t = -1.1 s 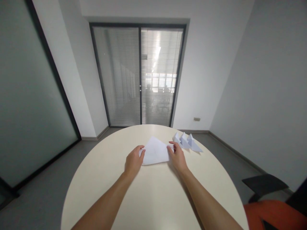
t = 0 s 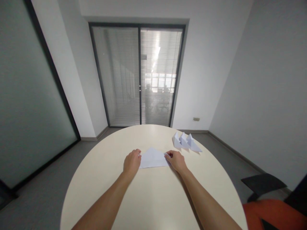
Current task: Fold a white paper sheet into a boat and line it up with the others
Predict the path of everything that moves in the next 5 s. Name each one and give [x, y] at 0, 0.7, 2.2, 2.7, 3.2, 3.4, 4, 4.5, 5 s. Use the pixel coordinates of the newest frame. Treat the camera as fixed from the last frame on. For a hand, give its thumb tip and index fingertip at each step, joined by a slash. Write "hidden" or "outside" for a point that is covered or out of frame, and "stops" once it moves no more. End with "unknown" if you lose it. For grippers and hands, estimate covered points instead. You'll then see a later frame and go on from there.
left hand: [139, 156]/[141, 153] [141, 157]/[144, 159] [152, 163]/[149, 154] [152, 163]/[148, 155] [152, 163]/[149, 155] [152, 163]/[149, 155] [151, 162]/[151, 157] [151, 164]/[152, 158] [151, 160]/[152, 157]
right hand: [167, 156]/[166, 155] [167, 155]/[166, 155] [154, 164]/[158, 152] stops

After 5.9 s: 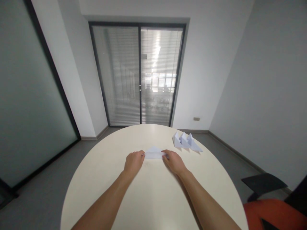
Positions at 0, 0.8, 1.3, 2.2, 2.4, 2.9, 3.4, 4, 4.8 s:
left hand: [144, 155]/[144, 156] [141, 154]/[140, 156] [137, 154]/[140, 149] [153, 164]/[157, 157] [152, 163]/[155, 158] [150, 162]/[152, 156] [147, 159]/[149, 155] stops
right hand: [164, 156]/[162, 152] [168, 154]/[166, 149] [169, 156]/[166, 150] [154, 163]/[153, 154] [157, 161]/[159, 152] [160, 159]/[162, 151] [162, 158]/[160, 155] [162, 155]/[161, 156] [162, 154]/[160, 156]

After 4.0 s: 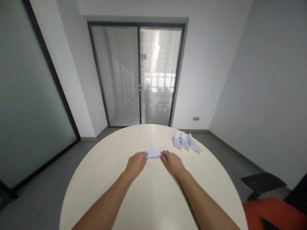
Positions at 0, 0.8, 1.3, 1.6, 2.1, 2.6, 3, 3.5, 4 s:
white folded paper sheet: [153, 153] [154, 152] [153, 153] [153, 154] [153, 154] [153, 156] [151, 156] [152, 155] [155, 159]
left hand: [146, 159]/[149, 154] [147, 158]/[149, 155] [148, 157]/[150, 155] [149, 157]/[151, 156] [149, 157]/[150, 158] [148, 158]/[151, 154] [145, 155]/[149, 150] [144, 153]/[147, 147] [145, 155]/[152, 151]
right hand: [162, 155]/[161, 156] [161, 154]/[160, 156] [159, 155]/[157, 156] [158, 155]/[157, 157] [158, 155]/[156, 157] [157, 155]/[156, 156] [156, 156]/[154, 152] [161, 154]/[161, 140] [166, 145]/[157, 151]

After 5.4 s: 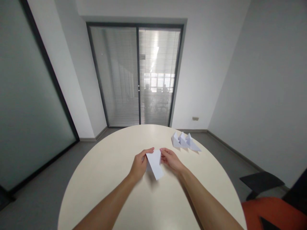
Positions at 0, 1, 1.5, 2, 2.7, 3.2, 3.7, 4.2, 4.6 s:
white folded paper sheet: [155, 162] [153, 152] [153, 151] [152, 152] [152, 154] [153, 157] [153, 161] [154, 164] [154, 164]
left hand: [148, 154]/[153, 152] [146, 149]/[145, 151] [145, 149]/[143, 150] [146, 155]/[143, 146] [152, 164]/[157, 160] [152, 163]/[154, 163] [154, 170]/[158, 163] [153, 172]/[159, 169] [155, 175]/[161, 167]
right hand: [160, 149]/[159, 152] [159, 152]/[155, 151] [155, 158]/[153, 153] [156, 157]/[160, 146] [155, 161]/[152, 155] [157, 163]/[153, 158] [159, 161]/[154, 161] [158, 159]/[153, 157] [157, 159]/[153, 156]

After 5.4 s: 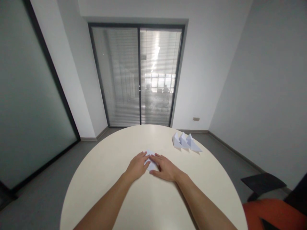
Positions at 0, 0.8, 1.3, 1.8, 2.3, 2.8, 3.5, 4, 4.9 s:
left hand: [149, 161]/[151, 156] [150, 160]/[152, 159] [149, 160]/[152, 158] [148, 157]/[149, 160] [146, 158]/[147, 156] [145, 159]/[147, 155] [149, 161]/[154, 157] [151, 164]/[156, 162] [150, 162]/[154, 160]
right hand: [151, 173]/[149, 157] [154, 162]/[151, 159] [156, 158]/[154, 162] [156, 159]/[157, 163] [159, 158]/[156, 154] [160, 159]/[155, 153] [153, 165]/[150, 156] [154, 162]/[152, 155] [158, 160]/[159, 153]

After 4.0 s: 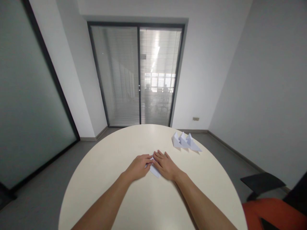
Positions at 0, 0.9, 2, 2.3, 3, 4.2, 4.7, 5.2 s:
white folded paper sheet: [153, 165] [154, 163] [154, 159] [153, 161] [157, 152] [153, 157] stops
left hand: [151, 163]/[156, 162] [149, 162]/[153, 159] [149, 158]/[152, 147] [148, 155]/[150, 153] [147, 152]/[148, 153] [144, 161]/[149, 161] [147, 159]/[149, 161] [147, 157]/[146, 160]
right hand: [153, 162]/[152, 155] [158, 159]/[158, 153] [157, 153]/[156, 149] [155, 155]/[154, 151] [158, 154]/[160, 145] [164, 160]/[157, 158] [163, 159]/[158, 157] [159, 155]/[159, 159]

